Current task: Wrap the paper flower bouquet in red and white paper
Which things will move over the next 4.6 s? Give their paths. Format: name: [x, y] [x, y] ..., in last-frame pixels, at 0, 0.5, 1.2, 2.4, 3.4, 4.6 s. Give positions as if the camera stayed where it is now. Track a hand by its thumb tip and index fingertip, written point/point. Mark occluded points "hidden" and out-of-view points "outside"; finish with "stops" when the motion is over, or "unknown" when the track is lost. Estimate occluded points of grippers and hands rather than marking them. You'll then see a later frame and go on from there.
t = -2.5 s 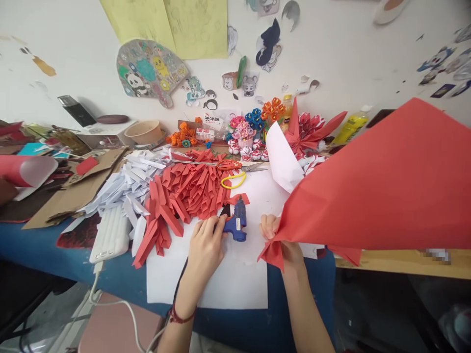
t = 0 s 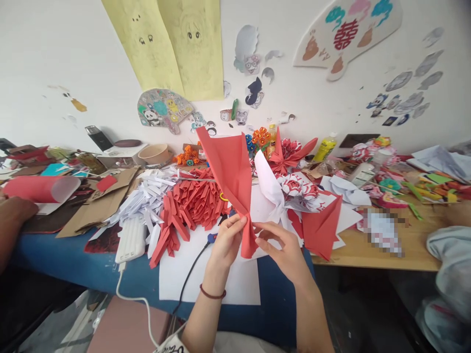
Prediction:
red wrapping paper sheet: [233, 181] [225, 169] [245, 170] [298, 171] [304, 182] [310, 184]
left hand: [249, 218]/[251, 223] [243, 201]/[246, 212] [253, 204]/[253, 210] [275, 208]/[276, 211] [271, 221]/[274, 226] [277, 225]/[282, 230]
right hand: [256, 238]/[253, 225] [254, 223]/[247, 217] [287, 218]/[289, 218] [280, 208]/[279, 208] [278, 220]/[283, 216] [286, 223]/[296, 218]

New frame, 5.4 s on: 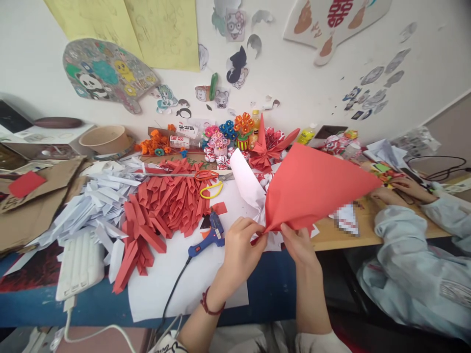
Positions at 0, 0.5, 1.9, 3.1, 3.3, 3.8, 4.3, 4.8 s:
red wrapping paper sheet: [313, 186] [307, 183] [308, 169] [333, 167] [328, 166] [325, 165] [293, 168] [281, 167]
left hand: [262, 232]/[267, 235] [260, 230]/[265, 233] [261, 225]/[265, 223] [259, 222]/[264, 219] [256, 221]/[260, 218] [253, 223]/[259, 221] [264, 228]/[263, 224] [257, 226]/[258, 223]
right hand: [278, 223]/[282, 211] [261, 230]/[267, 227] [261, 224]/[269, 215] [266, 220]/[267, 215] [264, 221]/[266, 216] [261, 221]/[264, 218] [269, 225]/[264, 221] [267, 226]/[262, 221]

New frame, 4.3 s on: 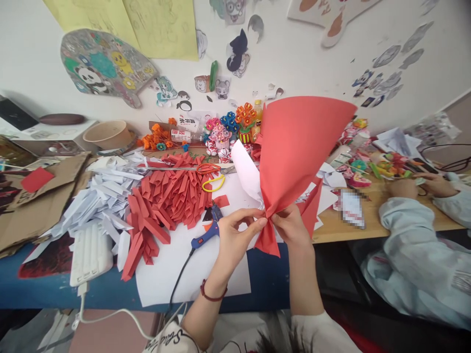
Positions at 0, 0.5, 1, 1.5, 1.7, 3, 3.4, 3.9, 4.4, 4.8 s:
red wrapping paper sheet: [296, 157] [282, 157] [279, 147] [257, 158] [246, 158] [283, 148] [272, 151] [273, 157] [298, 161] [280, 159]
left hand: [265, 218]/[264, 215] [258, 217]/[259, 214] [255, 214]/[255, 214] [257, 218]/[259, 217] [256, 218]/[259, 220] [266, 217]/[262, 209] [266, 216]/[260, 209] [263, 216]/[258, 213] [257, 216]/[251, 218] [255, 212]/[248, 215]
right hand: [270, 215]/[265, 212] [268, 217]/[263, 213] [262, 221]/[262, 210] [256, 220]/[263, 213] [258, 220]/[264, 212] [266, 210]/[258, 204] [267, 216]/[265, 202] [265, 217]/[267, 205] [258, 220]/[267, 215] [258, 214]/[263, 209]

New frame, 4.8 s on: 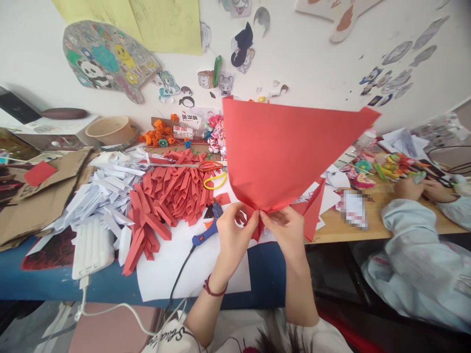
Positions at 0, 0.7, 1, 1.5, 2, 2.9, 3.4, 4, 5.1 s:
red wrapping paper sheet: [283, 157] [274, 166] [266, 165] [265, 162] [266, 167] [253, 172] [266, 165] [264, 162] [271, 163]
left hand: [257, 211]/[249, 213] [254, 211]/[252, 216] [253, 212]/[251, 218] [255, 212]/[249, 217] [254, 212]/[250, 219] [265, 221]/[258, 225] [257, 214]/[253, 221] [256, 212]/[250, 221] [254, 211]/[245, 223]
right hand: [260, 213]/[264, 208] [261, 212]/[261, 209] [265, 215]/[263, 215] [260, 215]/[261, 215] [261, 217]/[260, 213] [261, 222]/[257, 216] [263, 217]/[262, 213] [260, 212]/[262, 208] [259, 212]/[260, 206]

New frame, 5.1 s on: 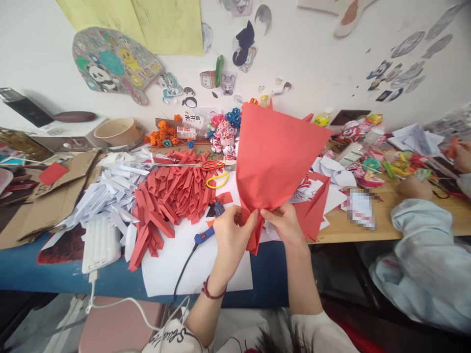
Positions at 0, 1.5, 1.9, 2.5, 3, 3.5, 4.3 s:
red wrapping paper sheet: [272, 162] [258, 167] [257, 163] [262, 167] [256, 169] [255, 171] [260, 172]
right hand: [261, 210]/[261, 204] [261, 211]/[257, 206] [259, 214]/[260, 210] [257, 216]/[262, 216] [254, 217]/[257, 216] [257, 216]/[254, 215] [258, 217]/[256, 217]

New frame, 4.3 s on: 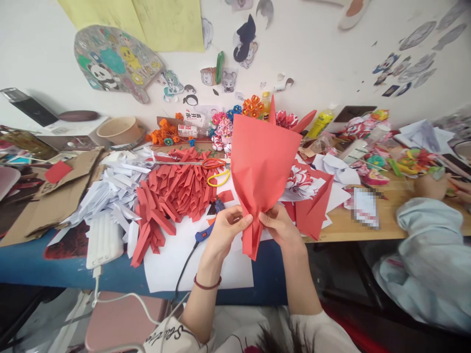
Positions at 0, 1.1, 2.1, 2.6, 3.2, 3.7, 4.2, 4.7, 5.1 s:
red wrapping paper sheet: [261, 170] [257, 167] [270, 167] [280, 163] [275, 170] [332, 151] [338, 148] [243, 145] [227, 160]
left hand: [254, 216]/[254, 216] [259, 217]/[252, 212] [257, 216]/[255, 223] [260, 219]/[263, 221] [265, 219]/[259, 212] [271, 233]/[267, 224] [269, 221]/[264, 224] [254, 206]/[256, 209] [251, 216]/[252, 216]
right hand: [257, 215]/[256, 215] [254, 219]/[258, 214] [258, 218]/[263, 222] [260, 219]/[264, 220] [260, 223]/[254, 212] [269, 221]/[275, 216] [264, 217]/[271, 207] [264, 215]/[255, 197] [260, 226]/[252, 214]

